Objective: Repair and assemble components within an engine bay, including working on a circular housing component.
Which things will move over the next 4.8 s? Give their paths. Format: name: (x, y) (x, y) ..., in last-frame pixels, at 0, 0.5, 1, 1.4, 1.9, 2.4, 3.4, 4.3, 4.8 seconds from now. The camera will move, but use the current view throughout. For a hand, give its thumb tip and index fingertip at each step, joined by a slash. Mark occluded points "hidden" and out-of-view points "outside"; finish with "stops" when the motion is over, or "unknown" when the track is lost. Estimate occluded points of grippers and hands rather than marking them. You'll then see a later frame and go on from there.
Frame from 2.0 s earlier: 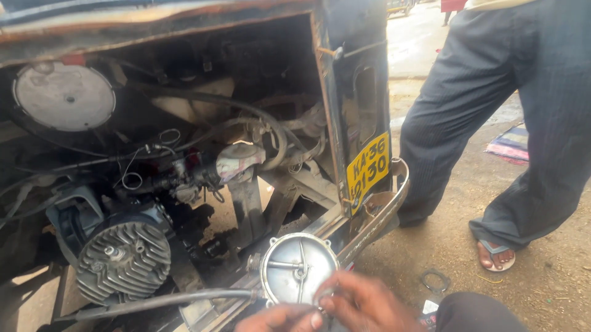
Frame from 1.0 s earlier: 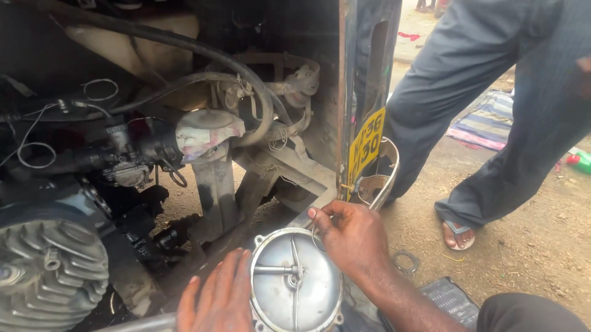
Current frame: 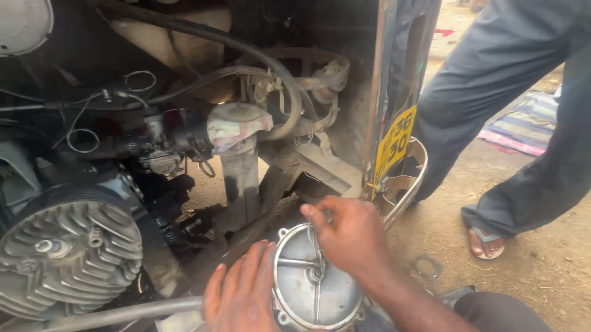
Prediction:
round silver housing with attached hose: (317, 275) (318, 289) (313, 282) (304, 283) (306, 282) (305, 287) (308, 293) stops
thin metal piston ring: (319, 241) (327, 236) (309, 232) (282, 245) (284, 247) (281, 248) hidden (273, 242) hidden
left hand: (272, 287)/(261, 245) (265, 288)/(262, 259) (263, 289)/(262, 248) (261, 287)/(256, 247) (265, 287)/(259, 248) (266, 290)/(258, 252) (285, 302)/(233, 250) outside/(227, 250) outside/(232, 247)
right hand: (305, 207)/(317, 210) (301, 215)/(314, 216) (285, 213)/(297, 212) (268, 217)/(284, 219) (267, 221)/(284, 224) (267, 225)/(281, 223) (255, 264)/(269, 264) (247, 237)/(263, 237) (260, 247)/(270, 238)

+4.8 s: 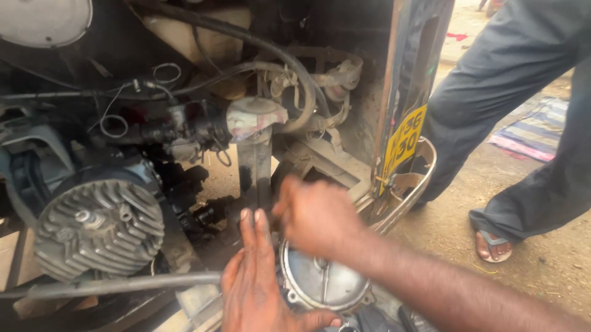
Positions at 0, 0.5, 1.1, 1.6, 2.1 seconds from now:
round silver housing with attached hose: (324, 261) (328, 258) (345, 252) (342, 250) (355, 253)
left hand: (335, 323)/(254, 218) (337, 319)/(255, 214) (298, 242)/(280, 251) (273, 241)/(259, 243) outside/(280, 326)
right hand: (280, 219)/(288, 213) (303, 226)/(293, 206) (368, 202)/(368, 196) stops

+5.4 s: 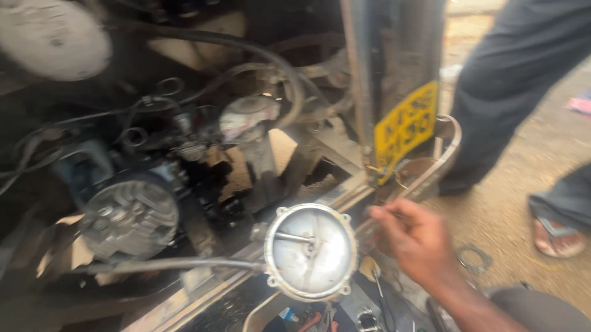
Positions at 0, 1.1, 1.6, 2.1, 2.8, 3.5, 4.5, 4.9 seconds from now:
round silver housing with attached hose: (310, 250) (310, 250) (310, 250) (310, 250) (316, 244) (315, 243) (319, 239) (321, 241)
thin metal piston ring: hidden (369, 243) (366, 233) (358, 238) (312, 295) (300, 292) (284, 288) (292, 291)
right hand: (378, 216)/(377, 222) (358, 218)/(358, 220) (358, 210)/(357, 213) (356, 218)/(353, 223) (297, 270)/(313, 270) (283, 269)/(304, 268) (269, 262)/(286, 259) (322, 248)/(326, 240)

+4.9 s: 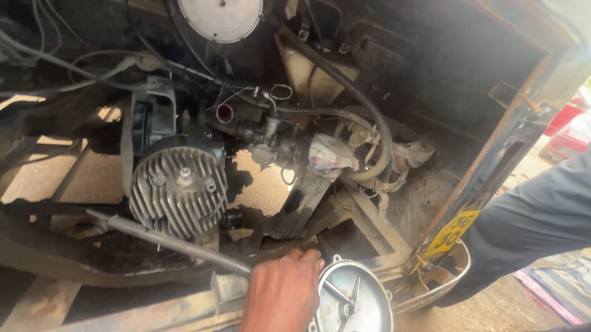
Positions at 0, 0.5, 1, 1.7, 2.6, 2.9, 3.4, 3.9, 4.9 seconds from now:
right hand: (343, 314)/(347, 307) outside outside outside outside/(350, 331) outside outside outside (329, 331)/(334, 326)

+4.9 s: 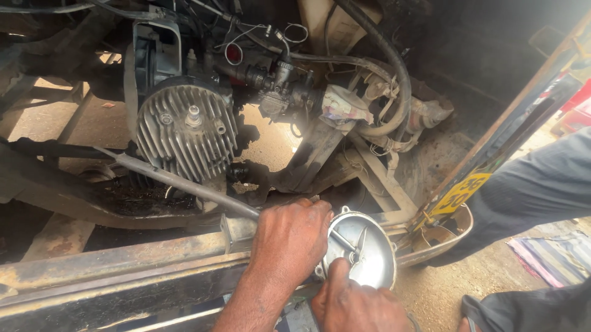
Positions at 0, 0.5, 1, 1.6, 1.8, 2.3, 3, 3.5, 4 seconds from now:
thin metal piston ring: hidden hidden (364, 328) (362, 322) (362, 326) (343, 318) (359, 329) (355, 324) (337, 312)
left hand: (329, 218)/(317, 221) (329, 217)/(317, 220) (333, 221)/(322, 216) (342, 225)/(326, 222) (342, 225)/(326, 224) stops

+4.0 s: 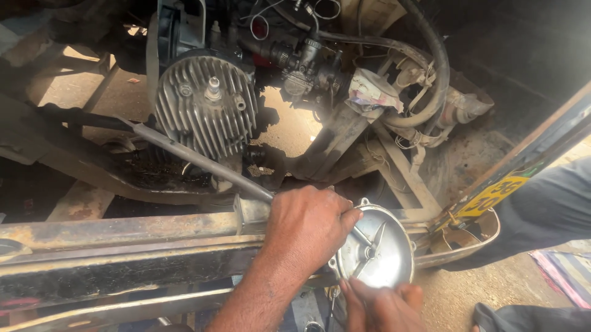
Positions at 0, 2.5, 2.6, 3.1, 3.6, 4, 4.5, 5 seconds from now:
round silver housing with attached hose: (370, 252) (382, 250) (385, 248) (374, 252) (376, 253) (372, 253) (377, 252) (369, 246)
thin metal piston ring: (349, 304) hidden hidden (415, 256) hidden hidden hidden hidden
left hand: (362, 216)/(347, 217) (376, 213)/(354, 204) (377, 212)/(358, 201) (361, 219)/(350, 199) (361, 218)/(345, 207) (360, 219)/(345, 207) (366, 217)/(351, 205) (359, 213)/(350, 198)

